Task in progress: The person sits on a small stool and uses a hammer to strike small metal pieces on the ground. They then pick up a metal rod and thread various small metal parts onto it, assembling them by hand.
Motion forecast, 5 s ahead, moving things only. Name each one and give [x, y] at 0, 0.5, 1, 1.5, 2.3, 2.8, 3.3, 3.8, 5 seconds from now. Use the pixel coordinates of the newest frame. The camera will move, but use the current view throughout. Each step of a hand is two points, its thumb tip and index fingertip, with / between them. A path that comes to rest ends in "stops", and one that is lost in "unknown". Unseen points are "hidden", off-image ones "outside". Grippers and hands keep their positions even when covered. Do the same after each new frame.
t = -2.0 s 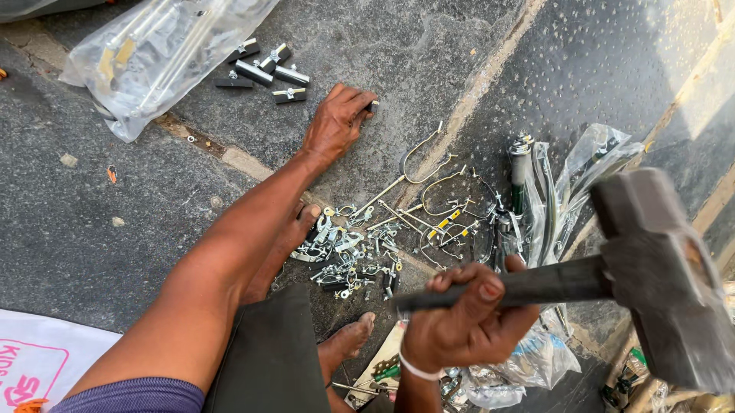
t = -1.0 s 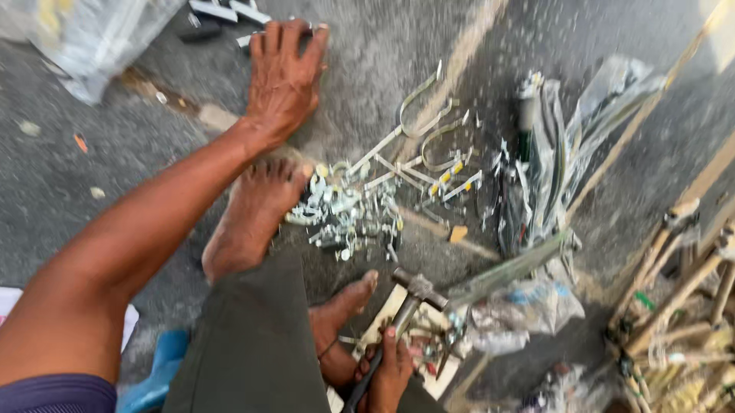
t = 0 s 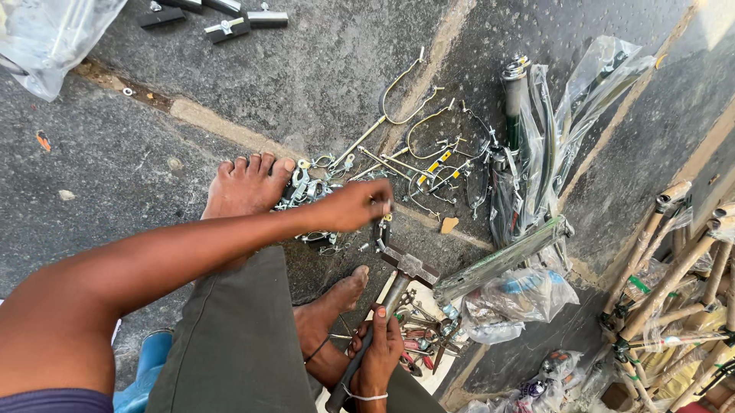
steel hammer: [393, 298] [416, 275] [636, 324] [361, 105] [351, 278] [332, 281] [416, 302] [379, 297] [542, 208]
black brake pad with metal holder: [378, 203] [359, 42] [332, 55] [338, 56] [258, 42] [198, 31] stops
left hand: [383, 207]/[383, 202] [359, 60]/[363, 39] [334, 64]/[336, 41] [335, 66]/[339, 41] [257, 41]/[237, 3] [282, 32]/[277, 9] [342, 241]/[342, 233] [331, 258]/[329, 247] [353, 79]/[358, 65]
right hand: [384, 310]/[370, 307] [401, 289]/[395, 283] [558, 310]/[579, 275] [355, 133]/[366, 132] [340, 294]/[332, 305] [326, 297]/[319, 308] [410, 312]/[393, 312] [375, 307]/[358, 308] [474, 217]/[481, 196]

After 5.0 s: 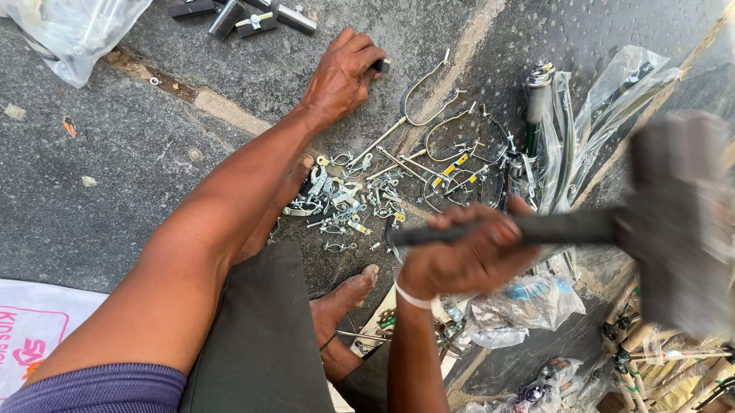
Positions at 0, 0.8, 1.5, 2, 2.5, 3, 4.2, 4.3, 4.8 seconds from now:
steel hammer: [580, 227] [406, 306] [417, 308] [411, 298] [432, 267] [541, 211] [420, 197] [421, 258] [429, 311]
black brake pad with metal holder: [380, 65] hidden hidden hidden outside stops
black brake pad with metal holder: [398, 231] [398, 231] [401, 210] [404, 193] [382, 44] [375, 32] [345, 20] hidden hidden
black brake pad with metal holder: hidden hidden hidden [387, 242] [387, 242] [387, 242] [387, 242] [387, 242] [400, 183]
left hand: [379, 75]/[385, 61] [318, 51]/[326, 33] [389, 239]/[386, 231] [407, 191]/[414, 185] [388, 56]/[392, 36] [379, 45]/[382, 28] [340, 41]/[335, 6] [307, 30]/[305, 2] [381, 256]/[394, 256]
right hand: [507, 232]/[513, 209] [402, 316]/[383, 320] [415, 318]/[393, 312] [407, 309]/[387, 308] [404, 282]/[395, 277] [473, 228]/[481, 210] [405, 210]/[400, 212] [413, 269]/[406, 270] [423, 318]/[412, 311]

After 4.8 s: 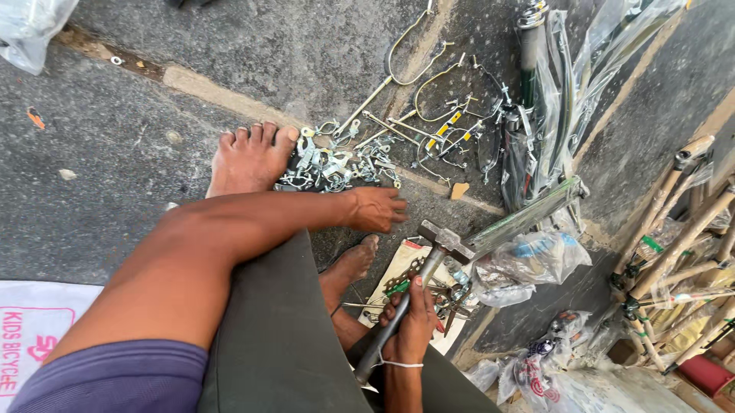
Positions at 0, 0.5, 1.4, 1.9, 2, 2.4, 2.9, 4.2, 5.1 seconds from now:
steel hammer: [425, 273] [409, 261] [360, 52] [405, 269] [408, 271] [391, 258] [389, 261] [383, 261] [406, 268]
black brake pad with metal holder: [378, 141] [383, 63] outside hidden hidden hidden hidden hidden outside
left hand: [373, 226]/[387, 224] [399, 82]/[387, 67] [335, 10]/outside unknown
right hand: [419, 281]/[409, 276] [401, 271]/[393, 271] [341, 70]/[356, 70] [395, 276]/[387, 282] [397, 279]/[389, 285] [384, 270]/[375, 275] [383, 271]/[372, 274] [377, 269]/[365, 276] [400, 273]/[387, 270]

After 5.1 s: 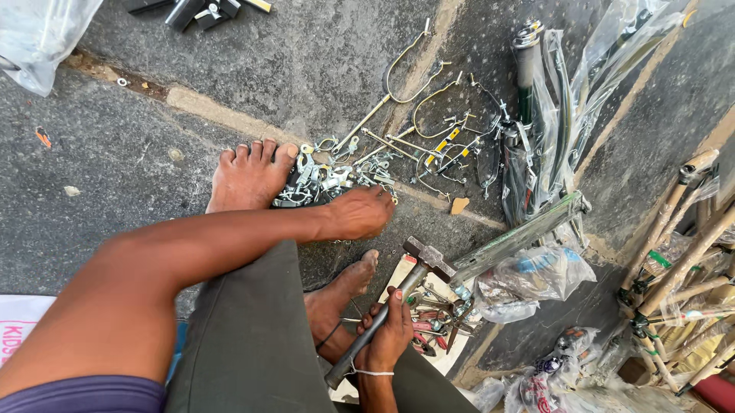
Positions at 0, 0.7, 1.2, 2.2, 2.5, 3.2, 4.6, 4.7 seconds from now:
steel hammer: [407, 287] [388, 274] [422, 121] [374, 49] [385, 208] [422, 264] [391, 264] [389, 262]
black brake pad with metal holder: hidden [368, 67] [351, 10] [338, 10] outside hidden hidden hidden
black brake pad with metal holder: hidden hidden hidden hidden hidden hidden [381, 172] [371, 154]
left hand: [376, 221]/[381, 210] [367, 72]/[372, 67] [345, 22]/outside [329, 21]/outside outside [383, 182]/[380, 174] [384, 171]/[386, 166] [373, 148]/[377, 147]
right hand: [400, 291]/[387, 288] [381, 281]/[370, 287] [394, 140]/[389, 146] [362, 67]/[363, 80] [373, 218]/[364, 224] [411, 273]/[401, 268] [385, 273]/[371, 278] [381, 273]/[369, 278]

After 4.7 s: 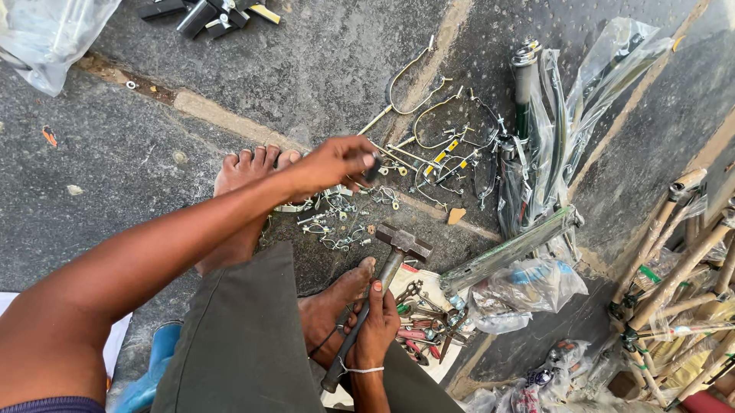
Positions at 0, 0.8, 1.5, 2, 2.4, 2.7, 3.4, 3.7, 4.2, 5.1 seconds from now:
steel hammer: [387, 275] [479, 116] [425, 117] [389, 94] [369, 94] [391, 249] [356, 297] stops
black brake pad with metal holder: [372, 170] [344, 43] [343, 42] [341, 45] [336, 36] outside hidden hidden hidden hidden
left hand: [374, 164]/[378, 163] [336, 53]/[346, 31] [325, 55]/[342, 28] [326, 57]/[341, 28] [325, 49]/[330, 21] [294, 15]/outside [330, 217]/[333, 209] [331, 213]/[325, 205] [323, 225]/[317, 216] [328, 234]/[316, 224]
right hand: [379, 286]/[367, 291] [432, 149]/[428, 145] [384, 139]/[404, 121] [364, 112]/[383, 106] [357, 120]/[357, 123] [388, 258]/[374, 249] [354, 305]/[342, 304] stops

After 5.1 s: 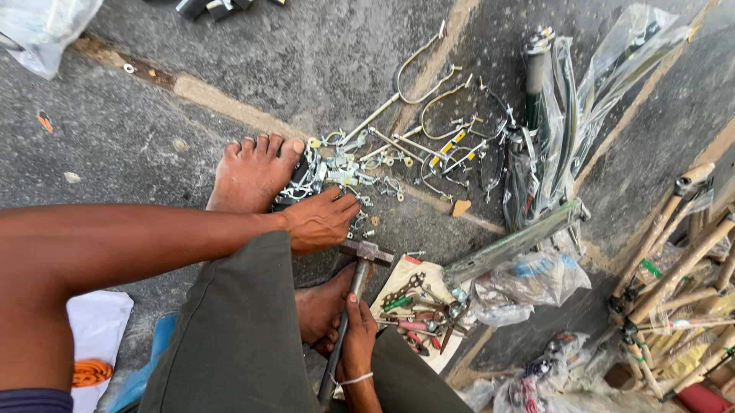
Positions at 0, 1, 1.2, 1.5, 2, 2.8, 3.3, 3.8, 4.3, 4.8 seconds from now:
steel hammer: [356, 287] [358, 287] [359, 287] [503, 222] [404, 77] [382, 67] [442, 35] [445, 44] [442, 18] [448, 18]
black brake pad with metal holder: hidden [390, 31] [387, 14] [374, 39] [364, 33] [359, 27] outside outside outside outside
black brake pad with metal holder: hidden [304, 169] [304, 169] [304, 169] [304, 169] [304, 169] [304, 169] [326, 127] [350, 82] [376, 32]
left hand: [331, 226]/[319, 215] [407, 26]/[387, 12] [401, 33]/[391, 4] [376, 47]/[376, 35] [365, 44]/[365, 21] [365, 40]/[366, 17] [302, 7]/[304, 2] [302, 163]/[315, 156] [319, 186]/[316, 174] [364, 47]/[371, 30]
right hand: [353, 295]/[341, 296] [357, 294]/[341, 297] [357, 293]/[344, 300] [448, 237]/[459, 224] [381, 95]/[405, 85] [370, 87]/[395, 73] [435, 41]/[460, 29] [434, 33]/[449, 40] [429, 29]/[450, 22] [431, 33]/[453, 24]

